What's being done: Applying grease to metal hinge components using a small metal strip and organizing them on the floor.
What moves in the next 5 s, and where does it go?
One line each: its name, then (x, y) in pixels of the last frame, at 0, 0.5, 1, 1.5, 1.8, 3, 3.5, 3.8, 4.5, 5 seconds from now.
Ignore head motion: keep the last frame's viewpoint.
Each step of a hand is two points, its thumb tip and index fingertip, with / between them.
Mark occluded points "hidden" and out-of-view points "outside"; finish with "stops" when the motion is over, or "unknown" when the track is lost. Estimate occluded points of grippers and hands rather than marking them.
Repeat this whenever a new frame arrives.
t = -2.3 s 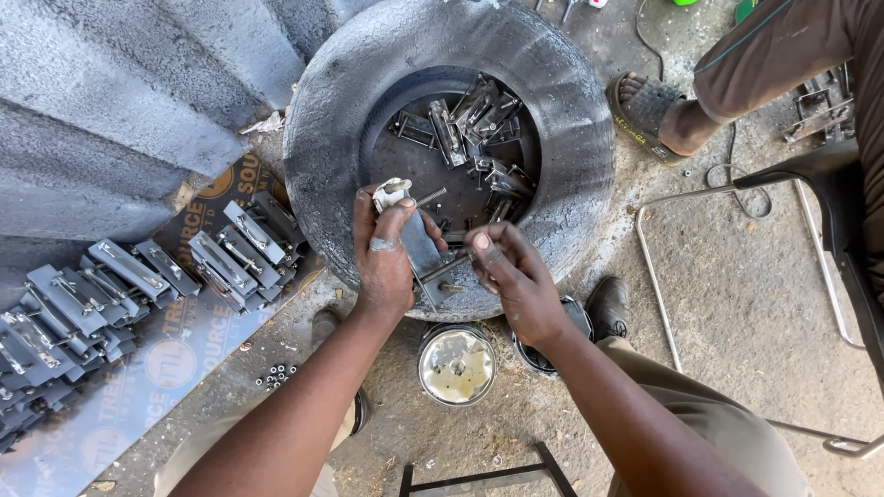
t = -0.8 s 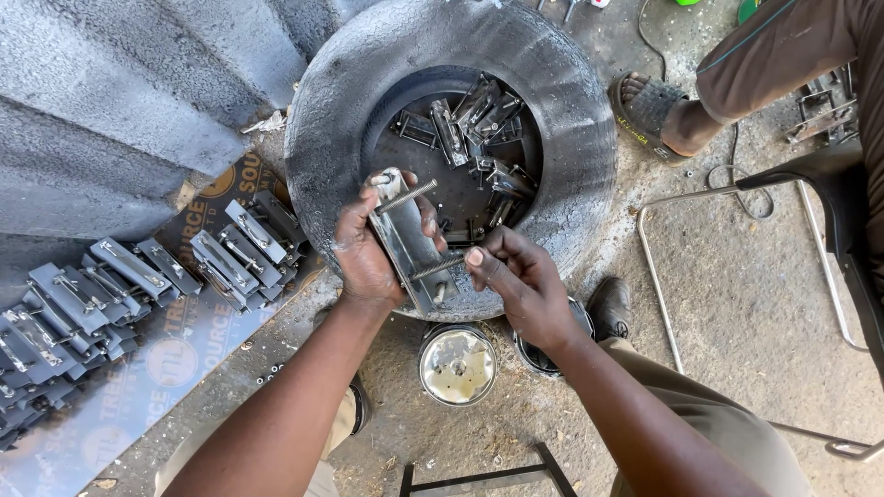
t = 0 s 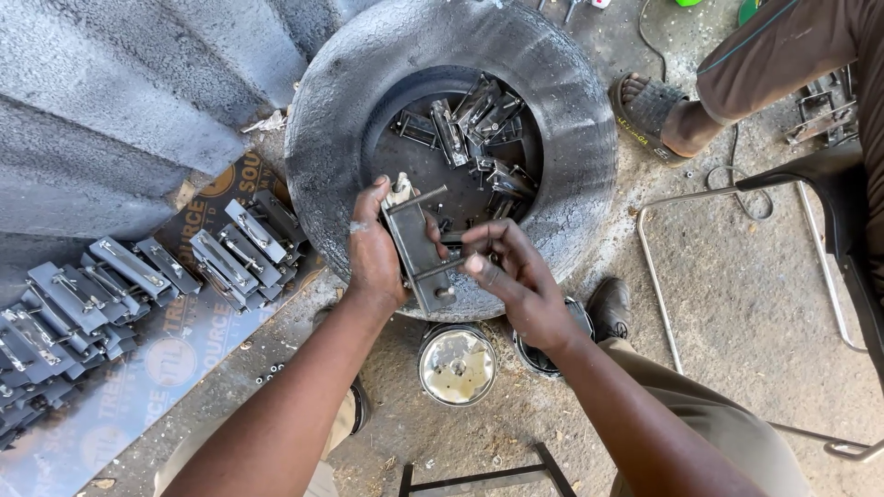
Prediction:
metal hinge bracket with holes: (421, 251) (421, 253) (423, 252) (429, 287) (430, 274) (465, 285) (411, 293) (429, 306) (481, 321) (463, 300)
metal strip with two long bolts: (402, 253) (404, 254) (406, 251) (426, 275) (418, 273) (473, 308) (487, 330) (503, 331) (502, 347) (501, 334)
left hand: (381, 188)/(408, 189) (388, 186)/(412, 198) (386, 182)/(414, 199) (400, 200)/(422, 230) (386, 205)/(415, 229) (453, 267)/(461, 233) (378, 232)/(389, 241) (423, 262)/(421, 265) (476, 315)/(482, 323) (453, 282)/(457, 282)
right hand: (473, 261)/(464, 243) (480, 251)/(466, 254) (494, 255)/(477, 259) (466, 366)/(460, 358) (474, 307)/(474, 309) (471, 334)/(478, 326) (481, 343)/(489, 329) (490, 329)/(501, 327) (471, 358)/(496, 336) (501, 364)/(510, 334)

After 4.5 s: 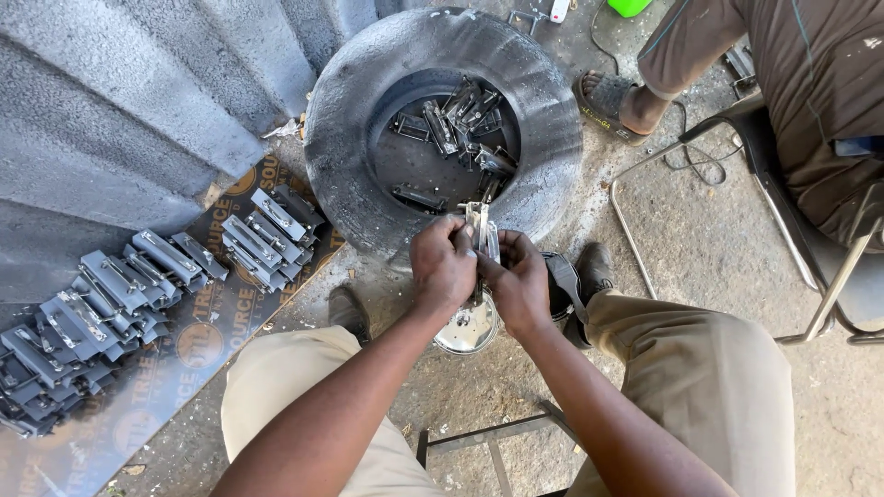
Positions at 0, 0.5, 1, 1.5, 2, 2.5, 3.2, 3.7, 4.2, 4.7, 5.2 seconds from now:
metal hinge bracket with holes: (475, 235) (460, 233) (451, 203) (473, 176) (491, 186) (458, 226) (431, 245) (436, 251) stops
metal strip with two long bolts: (493, 246) (491, 231) (528, 188) (533, 195) stops
grey paintbrush: (568, 282) (568, 282) (568, 282) (567, 282) (566, 282) (565, 282) (573, 276) (547, 289) (549, 287) (565, 288) (496, 235)
left hand: (471, 230)/(476, 236) (450, 217)/(454, 220) (435, 176)/(440, 181) (448, 162)/(450, 160) (489, 233)/(479, 211) (443, 239)/(438, 236) (417, 260)/(415, 257) (415, 267)/(415, 269) (417, 268)/(417, 270) (414, 271)/(415, 274) (406, 270)/(408, 268)
right hand: (469, 255)/(487, 238) (493, 252)/(497, 229) (531, 196)/(535, 191) (503, 177)/(488, 178) (504, 192)/(503, 195) (584, 271)/(595, 276) (578, 280)/(584, 281) (550, 287)/(555, 290) (552, 286)/(555, 287) (572, 278)/(578, 286) (520, 228)/(519, 233)

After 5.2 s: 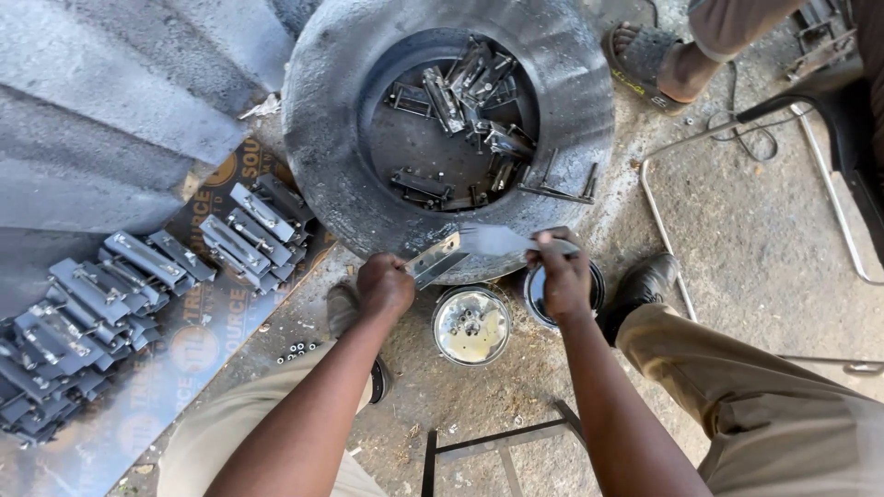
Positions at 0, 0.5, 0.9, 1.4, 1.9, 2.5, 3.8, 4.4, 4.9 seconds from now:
metal hinge bracket with holes: (437, 260) (426, 264) (438, 263) (451, 270) stops
grey paintbrush: (511, 243) (477, 247) (503, 237) (465, 302) (492, 242) (490, 253) (499, 243) (501, 241) (451, 331)
left hand: (407, 279)/(410, 275) (407, 278)/(411, 278) (407, 284)/(410, 284) (421, 306)/(419, 309) (421, 305)/(418, 305) (426, 308)/(424, 308) (421, 312)/(421, 317) (417, 307)/(417, 311) (422, 307)/(416, 307)
right hand: (540, 237)/(539, 243) (494, 242)/(495, 243) (516, 230)/(520, 237) (464, 290)/(468, 298) (495, 238)/(501, 245) (488, 262)/(492, 266) (512, 229)/(517, 242) (510, 234)/(513, 247) (453, 313)/(464, 325)

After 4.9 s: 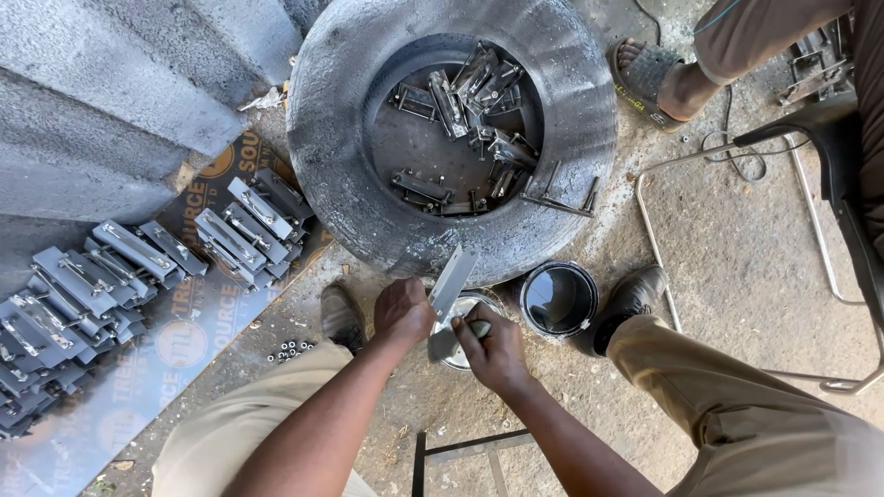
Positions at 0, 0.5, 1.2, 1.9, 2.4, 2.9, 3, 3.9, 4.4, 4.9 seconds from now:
metal hinge bracket with holes: (452, 282) (458, 277) (448, 266) (442, 273) (441, 273) (445, 273) (440, 274) (445, 274) (452, 266) (463, 259)
grey paintbrush: (454, 337) (474, 305) (477, 280) (476, 266) (457, 269) (488, 242) (464, 263) (557, 258) (560, 301) (557, 299)
left hand: (423, 311)/(417, 310) (429, 318)/(424, 317) (414, 302)/(410, 304) (417, 303)/(414, 307) (415, 307)/(415, 309) (417, 307)/(415, 306) (418, 308)/(415, 308) (418, 306)/(413, 309) (429, 292)/(425, 298) (446, 275)/(457, 271)
right hand: (457, 319)/(467, 331) (479, 295)/(484, 309) (486, 274)/(488, 272) (477, 259)/(480, 259) (456, 280)/(463, 282) (488, 252)/(489, 254) (467, 274)/(467, 277) (572, 253)/(572, 263) (569, 297)/(573, 301) (563, 295)/(567, 298)

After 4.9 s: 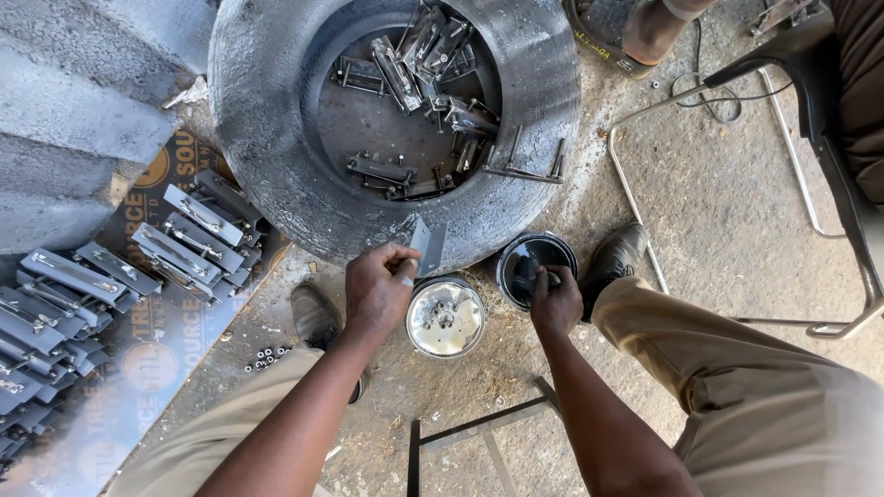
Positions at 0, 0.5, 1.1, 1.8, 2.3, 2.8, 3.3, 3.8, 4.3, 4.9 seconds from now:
metal hinge bracket with holes: (424, 248) (423, 240) (406, 245) (404, 243) (402, 244) (404, 242) stops
grey paintbrush: (535, 273) (535, 274) (544, 260) (446, 252) (457, 242) (435, 242) (443, 225) (470, 214) stops
left hand: (408, 268)/(419, 262) (388, 258)/(402, 252) (370, 272)/(376, 268) (366, 267)/(372, 269) (365, 265)/(369, 266) stops
right hand: (540, 268)/(545, 271) (544, 265)/(549, 270) (584, 252)/(574, 268) (452, 253)/(455, 258) (474, 226)/(468, 240) (459, 219)/(453, 235) (468, 206)/(459, 219) (473, 214)/(476, 222) stops

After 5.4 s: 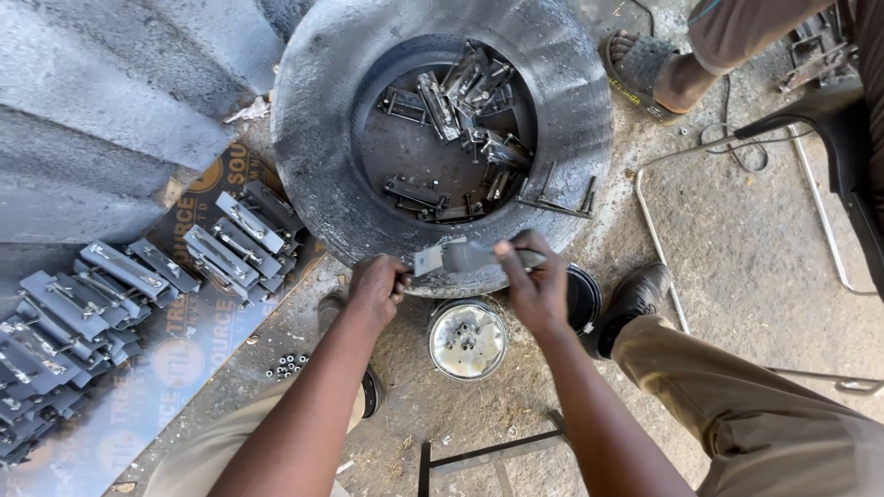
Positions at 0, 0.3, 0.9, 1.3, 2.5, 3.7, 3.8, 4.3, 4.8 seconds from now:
grey paintbrush: (488, 257) (474, 264) (513, 237) (534, 242) (535, 240) (494, 265) (489, 259) (516, 256) (500, 263)
left hand: (401, 267)/(403, 270) (412, 265)/(413, 268) (422, 258)/(426, 255) (439, 256)/(440, 251) (420, 254)/(422, 261) (401, 266)/(403, 275) stops
right hand: (500, 246)/(500, 258) (472, 258)/(482, 268) (538, 224)/(530, 238) (571, 229)/(554, 242) (576, 238)/(553, 245) (506, 258)/(499, 267) (493, 263)/(491, 273) (529, 247)/(519, 261) (514, 258)/(506, 271)

